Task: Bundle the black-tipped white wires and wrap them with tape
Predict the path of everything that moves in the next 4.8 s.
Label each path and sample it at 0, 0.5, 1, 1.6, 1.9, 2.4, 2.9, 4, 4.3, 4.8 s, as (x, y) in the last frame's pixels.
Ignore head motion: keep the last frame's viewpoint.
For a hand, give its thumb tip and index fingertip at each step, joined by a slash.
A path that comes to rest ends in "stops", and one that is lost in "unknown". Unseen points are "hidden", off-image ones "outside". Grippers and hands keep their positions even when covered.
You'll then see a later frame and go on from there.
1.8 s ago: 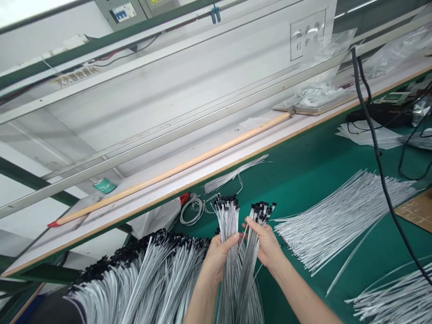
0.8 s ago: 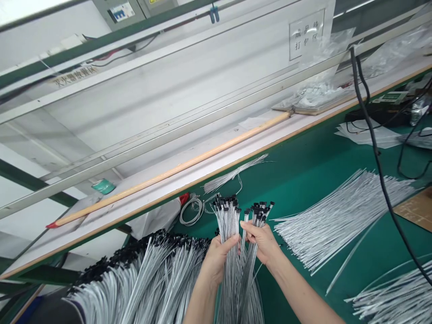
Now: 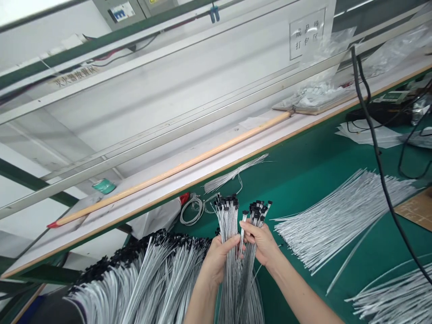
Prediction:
right hand: (240, 220)/(251, 233) (243, 221)/(247, 227) (236, 220)/(243, 229) (244, 219)/(249, 228) (243, 218)/(246, 226) (241, 218)/(245, 226) (240, 218)/(250, 232) (241, 218)/(248, 228) (245, 217)/(247, 222) (237, 221)/(242, 215)

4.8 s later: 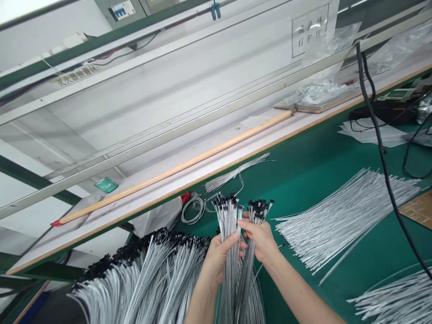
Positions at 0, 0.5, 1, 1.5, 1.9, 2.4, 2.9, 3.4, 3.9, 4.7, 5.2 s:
right hand: (238, 220)/(243, 215) (245, 219)/(248, 220) (237, 221)/(241, 214) (240, 219)/(245, 218) (245, 219)/(249, 220) (239, 222)/(245, 214) (242, 223)/(247, 218) (241, 221)/(245, 222) (240, 221)/(244, 217) (247, 217)/(249, 223) (238, 222)/(244, 216)

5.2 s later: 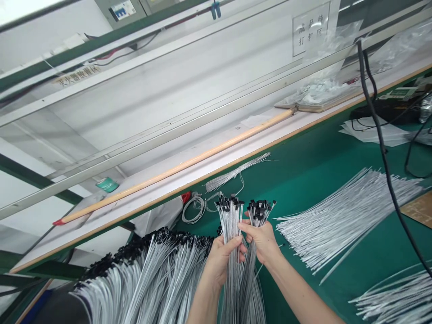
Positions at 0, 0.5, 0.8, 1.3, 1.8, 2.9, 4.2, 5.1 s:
right hand: (238, 222)/(245, 215) (242, 220)/(246, 218) (242, 220)/(247, 214) (243, 221)/(248, 218) (247, 219)/(251, 220) (247, 220)/(252, 225) (242, 220)/(244, 224) (242, 220)/(248, 225)

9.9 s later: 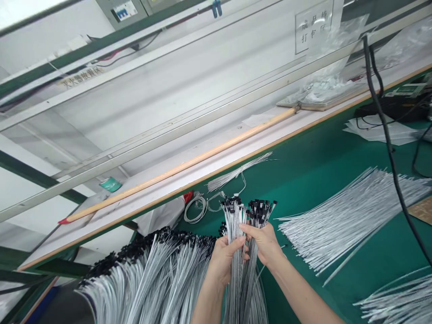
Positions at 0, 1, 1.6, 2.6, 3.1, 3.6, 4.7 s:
left hand: (246, 235)/(246, 239) (243, 233)/(245, 237) (243, 232)/(246, 237) (243, 233)/(244, 239) (239, 231)/(243, 239) (244, 235)/(246, 237) (247, 236)/(247, 239)
right hand: (240, 223)/(246, 228) (240, 222)/(245, 223) (243, 222)/(249, 229) (241, 223)/(248, 228) (248, 221)/(252, 228) unknown

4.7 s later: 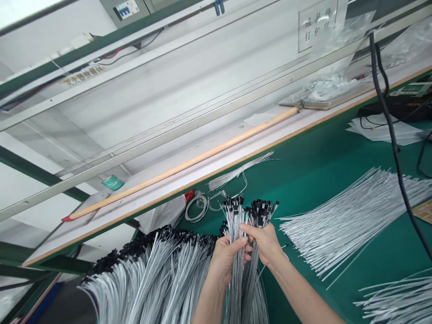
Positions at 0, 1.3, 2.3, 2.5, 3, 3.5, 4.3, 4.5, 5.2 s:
left hand: (248, 236)/(248, 239) (248, 235)/(250, 240) (245, 235)/(245, 238) (244, 234)/(244, 238) (242, 234)/(242, 237) (246, 236)/(246, 246) (239, 227)/(242, 242) (242, 229)/(242, 241) (244, 233)/(243, 243)
right hand: (241, 223)/(247, 228) (244, 221)/(248, 226) (243, 221)/(246, 223) (244, 220)/(247, 223) (250, 220)/(253, 225) (243, 222)/(244, 223) (247, 224)/(254, 229) (248, 221)/(249, 226) (244, 220)/(248, 226)

